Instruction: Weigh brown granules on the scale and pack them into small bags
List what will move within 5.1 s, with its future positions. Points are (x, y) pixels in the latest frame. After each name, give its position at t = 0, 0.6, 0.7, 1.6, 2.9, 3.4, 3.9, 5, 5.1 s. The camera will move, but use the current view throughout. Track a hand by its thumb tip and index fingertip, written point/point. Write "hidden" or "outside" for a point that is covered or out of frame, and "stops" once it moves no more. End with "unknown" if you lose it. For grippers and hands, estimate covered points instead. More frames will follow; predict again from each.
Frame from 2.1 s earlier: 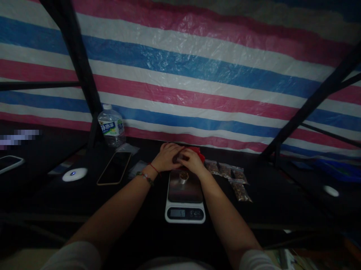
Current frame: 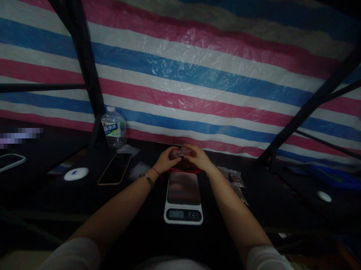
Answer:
small clear measuring cup: (185, 151) (186, 176) (186, 178) (186, 178) (186, 178) (186, 178) (184, 170) (177, 159) (177, 159)
small clear bag of brown granules: (175, 154) (165, 148) (166, 148) (166, 152) (169, 155) (174, 163) (180, 169) hidden hidden
left hand: (180, 158)/(179, 149) (170, 147)/(168, 141) (170, 147)/(168, 141) (171, 156)/(166, 146) (172, 159)/(171, 155) (181, 169)/(185, 159) (187, 175)/(188, 168) (180, 160)/(177, 160) (179, 161)/(176, 161)
right hand: (186, 156)/(183, 145) (186, 180)/(184, 170) (186, 183)/(184, 172) (174, 168)/(170, 161) (181, 167)/(179, 159) (178, 165)/(176, 164) (179, 162)/(178, 162) (184, 162)/(179, 160) (184, 159)/(179, 157)

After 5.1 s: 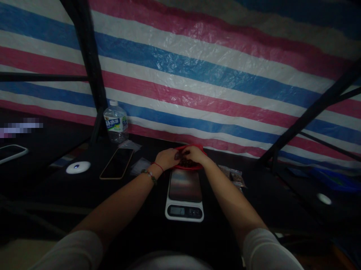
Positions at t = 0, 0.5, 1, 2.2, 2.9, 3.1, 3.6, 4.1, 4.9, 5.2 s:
small clear measuring cup: (178, 157) (177, 156) (176, 154) (177, 155) (177, 155) (177, 155) (186, 158) (186, 179) stops
left hand: (181, 159)/(178, 158) (180, 158)/(178, 155) (179, 157)/(176, 154) (180, 158)/(178, 153) (179, 157)/(177, 152) (180, 158)/(179, 150) (184, 163)/(187, 148) (182, 160)/(184, 148) stops
right hand: (186, 157)/(181, 155) (180, 155)/(176, 149) (184, 158)/(181, 158) (181, 151)/(176, 148) (183, 153)/(179, 153) (186, 154)/(180, 146) (187, 163)/(185, 149) (188, 188)/(185, 173) (187, 176)/(184, 178) (188, 174)/(183, 179)

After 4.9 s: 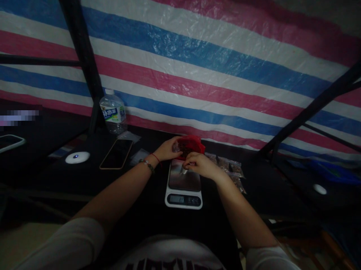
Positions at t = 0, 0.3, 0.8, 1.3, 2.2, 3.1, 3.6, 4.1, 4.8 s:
small clear measuring cup: (185, 169) (185, 170) (184, 169) (184, 169) (185, 170) (185, 169) (186, 168) (188, 165) (180, 149)
small clear bag of brown granules: (177, 147) (176, 147) (175, 147) (175, 146) (175, 148) (181, 160) (183, 161) (183, 160) (177, 149)
left hand: (181, 153)/(183, 138) (181, 153)/(183, 138) (180, 152)/(183, 139) (180, 152)/(183, 138) (181, 154)/(181, 149) (182, 174)/(185, 158) (184, 174)/(186, 160) (186, 172)/(187, 159) (182, 153)/(178, 147)
right hand: (186, 166)/(183, 169) (187, 165)/(182, 169) (184, 166)/(182, 167) (185, 165)/(182, 164) (184, 157)/(181, 154) (184, 152)/(181, 150) (185, 156)/(183, 156) (186, 152)/(184, 151) (183, 146)/(181, 145)

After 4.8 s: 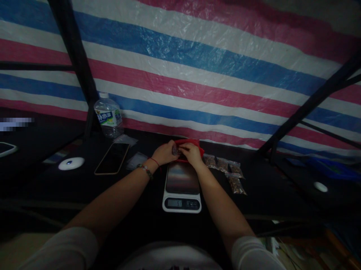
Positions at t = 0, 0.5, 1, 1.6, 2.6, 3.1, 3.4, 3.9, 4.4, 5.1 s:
small clear measuring cup: (178, 151) (178, 151) (178, 151) (178, 151) (185, 171) stops
small clear bag of brown granules: (174, 151) (174, 151) (173, 149) (173, 149) (175, 148) (179, 154) (179, 154) (168, 142) (165, 144) (164, 140)
left hand: (180, 155)/(175, 149) (179, 154)/(174, 149) (179, 155)/(175, 147) (178, 155)/(176, 148) (183, 155)/(179, 150) (184, 160)/(185, 149) (185, 161)/(186, 148) (175, 146)/(171, 138) (167, 148)/(166, 144) (166, 143)/(166, 136)
right hand: (180, 148)/(178, 147) (182, 149)/(178, 147) (182, 149)/(180, 148) (183, 148)/(181, 147) (187, 145)/(183, 144) (179, 155)/(177, 156) (177, 159)/(175, 154) (184, 152)/(180, 151) (174, 157)/(168, 154) (181, 158)/(177, 156)

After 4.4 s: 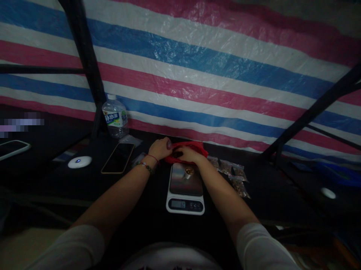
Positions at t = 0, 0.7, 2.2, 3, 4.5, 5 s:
small clear measuring cup: (188, 173) (188, 173) (188, 173) (190, 171) (191, 154) (190, 155)
small clear bag of brown granules: (169, 145) (168, 141) (179, 151) (166, 147) (180, 155) (178, 153)
left hand: (171, 149)/(170, 145) (171, 144)/(170, 138) (183, 157)/(184, 149) (167, 136)/(177, 137) (181, 160)/(187, 155) (181, 158)/(186, 151)
right hand: (177, 158)/(172, 156) (185, 160)/(180, 157) (186, 157)/(183, 156) (189, 177)/(185, 168) (186, 157)/(189, 147) (187, 157)/(190, 147)

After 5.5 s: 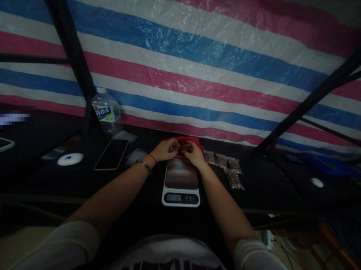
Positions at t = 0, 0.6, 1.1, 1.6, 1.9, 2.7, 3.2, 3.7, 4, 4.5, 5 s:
small clear measuring cup: (186, 149) (185, 148) (179, 162) (180, 161) (180, 161) (181, 160) (184, 152) (182, 146) (181, 144) (179, 155) (176, 163)
small clear bag of brown granules: (173, 148) (169, 144) (169, 143) (172, 145) (172, 144) (169, 141) (170, 144) (175, 148) (174, 146) (162, 143) (165, 150)
left hand: (176, 152)/(180, 147) (173, 147)/(175, 142) (173, 148)/(175, 141) (176, 150)/(179, 144) (175, 150)/(178, 140) (176, 147)/(174, 141) (177, 149)/(175, 144) (181, 154)/(181, 147) (182, 152)/(181, 145) (162, 132)/(169, 132) (170, 141)/(177, 141)
right hand: (183, 151)/(185, 142) (182, 152)/(183, 143) (182, 163)/(179, 147) (175, 145)/(171, 148) (171, 148)/(171, 150) (184, 164)/(178, 152) (183, 156)/(179, 147) (179, 150)/(178, 141) (181, 148)/(184, 134) (178, 162)/(175, 152) (175, 147)/(171, 140)

